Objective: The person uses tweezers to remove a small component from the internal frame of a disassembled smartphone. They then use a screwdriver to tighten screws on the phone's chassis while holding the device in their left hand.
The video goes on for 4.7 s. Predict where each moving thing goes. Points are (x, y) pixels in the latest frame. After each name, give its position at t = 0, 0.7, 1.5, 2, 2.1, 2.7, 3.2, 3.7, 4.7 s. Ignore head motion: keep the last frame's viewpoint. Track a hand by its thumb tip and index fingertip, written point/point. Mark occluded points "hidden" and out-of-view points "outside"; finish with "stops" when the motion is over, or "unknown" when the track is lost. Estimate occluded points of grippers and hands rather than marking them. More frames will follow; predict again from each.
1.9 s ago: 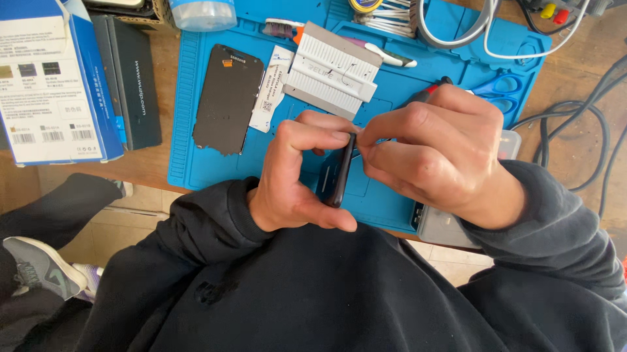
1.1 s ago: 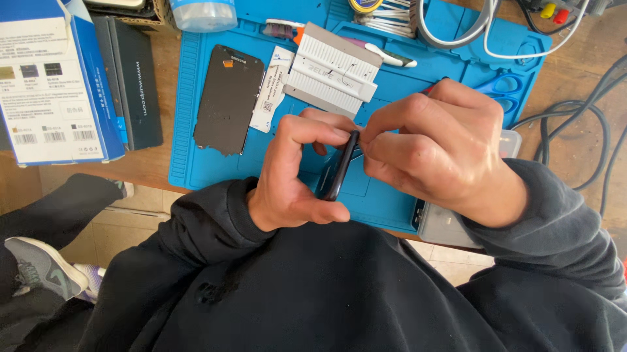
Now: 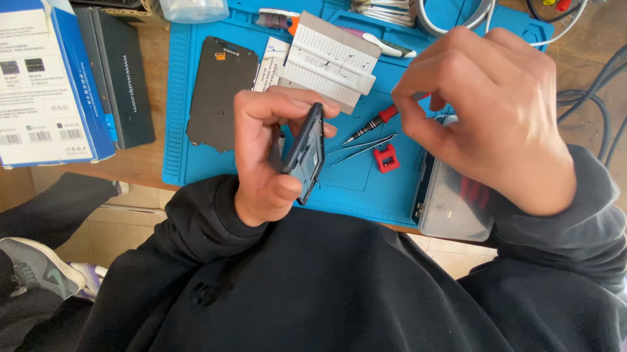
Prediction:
black smartphone chassis with silver inner plate: (307, 154) (226, 124) (218, 105) (253, 112) (260, 114) (289, 118) (301, 108) stops
red and black precision screwdriver: (389, 113) (391, 112) (420, 102) (436, 102) (438, 100) (441, 111) (443, 148) (440, 147) (458, 152)
left hand: (292, 187)/(299, 111) (132, 117)/(212, 61) (137, 103)/(207, 54) (190, 103)/(252, 63) (200, 106)/(259, 64) (248, 95)/(274, 61) (283, 102)/(272, 49) (288, 107)/(278, 55) (288, 114)/(277, 61)
right hand: (410, 76)/(410, 93) (399, 120)/(389, 96) (423, 106)/(428, 89) (435, 109)/(441, 86) (435, 105)/(444, 86) (438, 124)/(444, 96) (443, 155)/(444, 142) (433, 169)/(444, 132) (456, 170)/(461, 136)

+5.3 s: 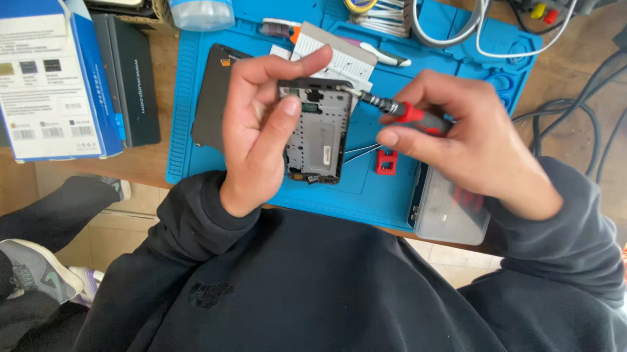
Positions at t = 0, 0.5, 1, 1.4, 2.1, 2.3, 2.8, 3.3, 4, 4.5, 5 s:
black smartphone chassis with silver inner plate: (315, 132) (349, 152) (356, 127) (332, 127) (322, 134) stops
red and black precision screwdriver: (411, 114) (405, 112) (426, 97) (445, 67) (460, 116) (454, 117) (450, 118) (441, 126) (458, 110) (454, 123) (450, 125)
left hand: (289, 108)/(295, 71) (294, 93)/(278, 103) (306, 106)/(385, 98) (289, 104)/(361, 86) (293, 153)/(332, 62) (293, 155)/(330, 65) (297, 152)/(330, 65) (299, 148)/(331, 64) (302, 153)/(329, 68) (306, 154)/(334, 71) (303, 154)/(328, 70)
right hand: (383, 139)/(406, 121) (377, 139)/(368, 133) (388, 119)/(389, 120) (435, 99)/(452, 57) (478, 130)/(498, 142) (469, 131)/(488, 127) (458, 135)/(484, 124) (448, 155)/(469, 138) (444, 154)/(517, 84) (458, 127)/(485, 145) (453, 158)/(479, 128)

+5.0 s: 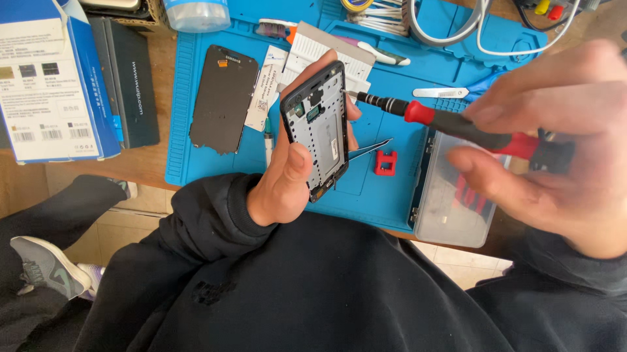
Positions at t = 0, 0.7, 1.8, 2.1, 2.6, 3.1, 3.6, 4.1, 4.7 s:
black smartphone chassis with silver inner plate: (317, 131) (332, 143) (345, 148) (355, 159) (357, 159) (365, 154) (363, 151) (360, 149) (321, 154)
red and black precision screwdriver: (449, 122) (415, 153) (426, 157) (437, 143) (441, 141) (406, 152) (393, 160) (384, 153) (441, 103)
left hand: (295, 153)/(323, 67) (330, 190)/(325, 85) (359, 205)/(330, 85) (366, 220)/(348, 107) (371, 222)/(352, 109) (388, 215)/(367, 101) (383, 214)/(363, 94) (382, 210)/(360, 93) (315, 190)/(313, 72)
right hand: (451, 156)/(479, 126) (374, 155)/(402, 125) (372, 142)/(388, 120) (374, 126)/(404, 109) (373, 126)/(404, 108) (386, 134)/(393, 112) (398, 117)/(388, 122) (384, 136)/(384, 115) (425, 119)/(433, 88)

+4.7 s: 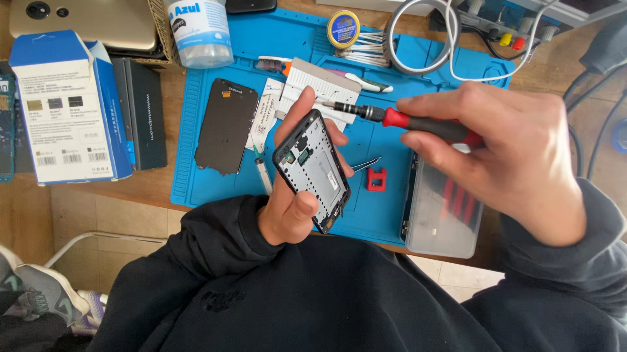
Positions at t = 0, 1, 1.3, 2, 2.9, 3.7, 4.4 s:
red and black precision screwdriver: (416, 123) (427, 142) (427, 144) (427, 143) (425, 145) stops
left hand: (307, 201)/(304, 100) (313, 210)/(313, 110) (312, 210)/(312, 111) (313, 213)/(313, 112) (313, 209)/(314, 110) (317, 209)/(320, 115) (314, 209)/(319, 110)
right hand: (404, 137)/(408, 110) (412, 149)/(419, 131) (411, 157)/(420, 135) (411, 152)/(417, 132) (412, 163)/(418, 133) (408, 174)/(418, 138) (414, 162)/(425, 136)

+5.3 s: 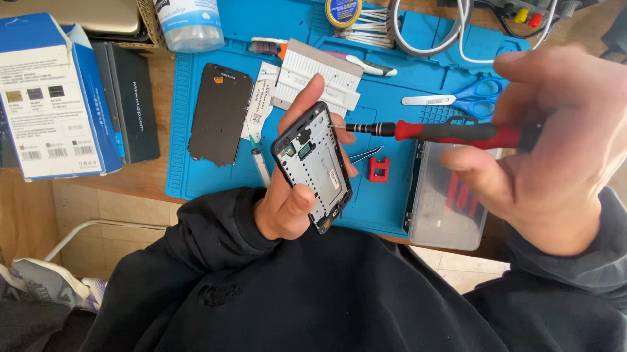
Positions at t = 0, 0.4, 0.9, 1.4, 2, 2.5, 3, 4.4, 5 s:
red and black precision screwdriver: (439, 133) (444, 135) (439, 135) (441, 132) (438, 129) (437, 127) (437, 123) (449, 149) (410, 170)
left hand: (301, 196)/(311, 89) (305, 199)/(318, 92) (301, 199)/(313, 89) (302, 201)/(314, 92) (300, 201)/(310, 91) (299, 203)/(309, 91) (295, 204)/(306, 92) (273, 147)/(341, 80) (281, 135)/(347, 78)
right hand: (446, 165)/(517, 58) (464, 172)/(489, 109) (446, 150)/(502, 119) (456, 140)/(475, 107) (470, 135)/(482, 97) (447, 142)/(498, 95) (463, 129)/(495, 85) (488, 175)/(503, 134) (442, 200)/(446, 164)

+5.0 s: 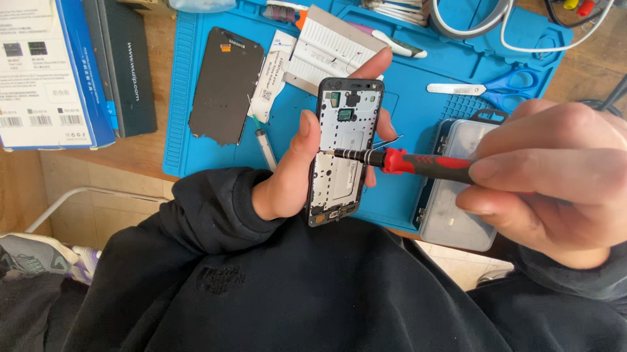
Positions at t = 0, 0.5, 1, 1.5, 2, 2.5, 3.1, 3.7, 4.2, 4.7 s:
black smartphone chassis with silver inner plate: (343, 152) (343, 152) (343, 153) (342, 151) (347, 155) (352, 158) stops
red and black precision screwdriver: (437, 166) (437, 168) (437, 171) (429, 182) (431, 188) (439, 183) (439, 187) (443, 189) stops
left hand: (304, 120)/(375, 56) (303, 123)/(375, 57) (303, 127)/(373, 60) (307, 126)/(373, 60) (313, 130)/(377, 71) (322, 135)/(384, 75) (318, 137)/(386, 78) (328, 127)/(390, 77) (325, 129)/(386, 79) (325, 133)/(386, 79)
right hand: (471, 202)/(479, 163) (474, 201)/(481, 163) (469, 206)/(477, 171) (446, 216)/(465, 190) (447, 262)/(465, 174) (472, 209)/(489, 170) (440, 258)/(476, 169) (475, 234)/(473, 192) (480, 241)/(474, 196) (475, 231)/(476, 188)

